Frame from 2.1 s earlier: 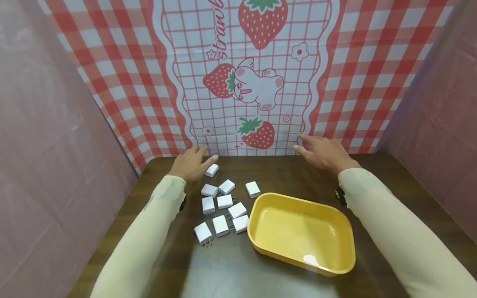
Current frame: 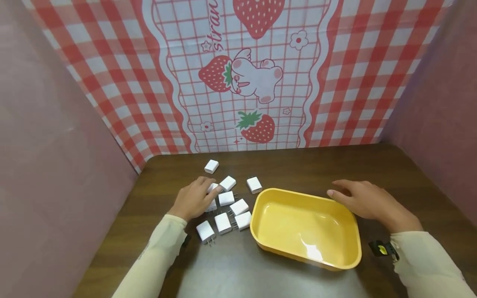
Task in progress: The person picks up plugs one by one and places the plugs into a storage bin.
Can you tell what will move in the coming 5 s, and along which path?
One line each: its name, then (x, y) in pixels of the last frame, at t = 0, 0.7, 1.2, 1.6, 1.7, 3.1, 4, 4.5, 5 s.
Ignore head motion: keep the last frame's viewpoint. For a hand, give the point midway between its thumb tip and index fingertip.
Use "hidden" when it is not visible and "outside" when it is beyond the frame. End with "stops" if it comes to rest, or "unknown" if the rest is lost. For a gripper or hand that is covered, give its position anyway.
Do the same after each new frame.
white charger plug: (223, 223) (223, 223) (223, 223) (223, 223) (223, 223) (222, 221) (241, 208) (270, 209) (287, 221)
left hand: (224, 184) (229, 188) (229, 200) (227, 203) (227, 203) (231, 219) (249, 205) (276, 207) (293, 219)
right hand: (333, 188) (335, 200) (333, 204) (336, 204) (337, 204) (341, 198) stops

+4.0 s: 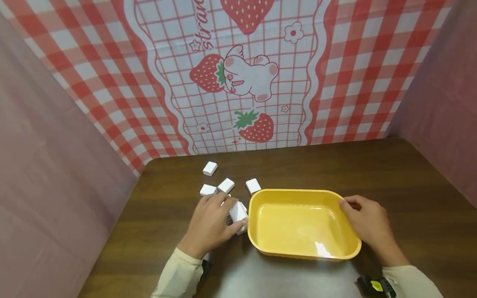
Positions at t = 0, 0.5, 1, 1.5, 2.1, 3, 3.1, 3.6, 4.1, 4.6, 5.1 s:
white charger plug: (238, 213) (268, 214) (286, 226) (308, 236) (321, 241) (316, 242) stops
left hand: (246, 211) (274, 212) (292, 224) (313, 237) (327, 242) (308, 219) (300, 213) (242, 191) (218, 175) (218, 161) (218, 168)

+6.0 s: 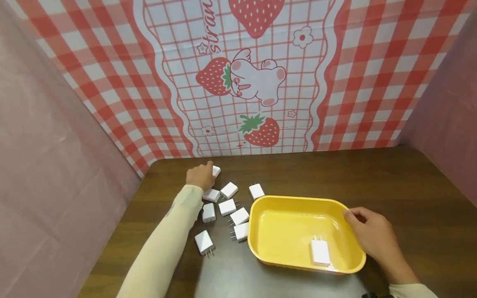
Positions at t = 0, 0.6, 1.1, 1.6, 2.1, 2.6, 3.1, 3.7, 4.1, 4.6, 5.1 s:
white charger plug: (215, 171) (213, 180) (217, 178) (240, 176) (265, 190) (283, 218) (298, 241) (301, 245) (303, 246) (299, 248) (299, 248)
left hand: (218, 172) (218, 179) (223, 176) (244, 173) (270, 185) (288, 216) (300, 239) (301, 246) (304, 245) (295, 229) (275, 215)

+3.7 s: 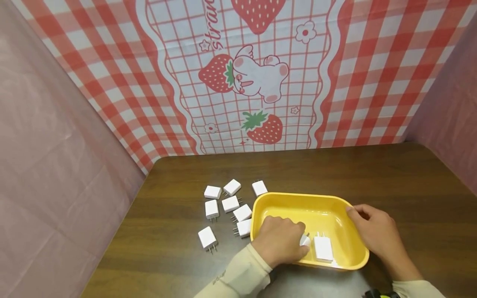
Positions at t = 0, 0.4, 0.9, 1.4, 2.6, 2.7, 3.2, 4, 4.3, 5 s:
white charger plug: (207, 238) (207, 238) (207, 238) (207, 238) (207, 238) (207, 238) (208, 235) (208, 239) (209, 236) (222, 228)
left hand: (304, 242) (307, 242) (298, 226) (277, 212) (216, 223) (216, 223) (219, 231) (216, 235) (217, 233) (231, 222)

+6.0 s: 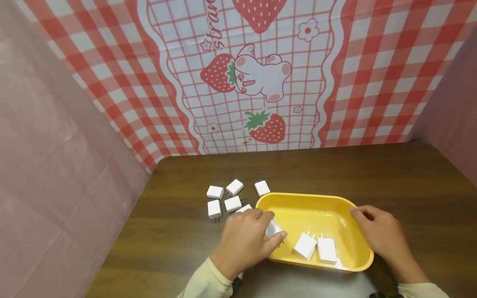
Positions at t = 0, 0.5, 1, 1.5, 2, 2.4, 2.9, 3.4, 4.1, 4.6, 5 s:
white charger plug: (273, 229) (283, 232) (295, 222) (314, 220) (317, 221) (319, 222) stops
left hand: (281, 227) (291, 230) (299, 222) (317, 219) (328, 225) (331, 220) (308, 198) (264, 188) (235, 199) (215, 205) (219, 207)

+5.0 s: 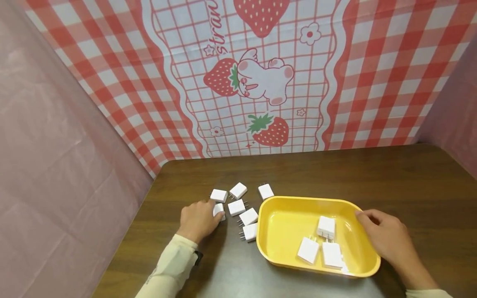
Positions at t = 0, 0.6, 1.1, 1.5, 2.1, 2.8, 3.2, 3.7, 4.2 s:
white charger plug: (218, 211) (219, 211) (219, 215) (217, 215) (221, 210) (231, 212) (242, 210) (259, 212) (280, 225)
left hand: (222, 210) (222, 212) (221, 215) (220, 215) (225, 208) (236, 210) (248, 207) (266, 207) (285, 219)

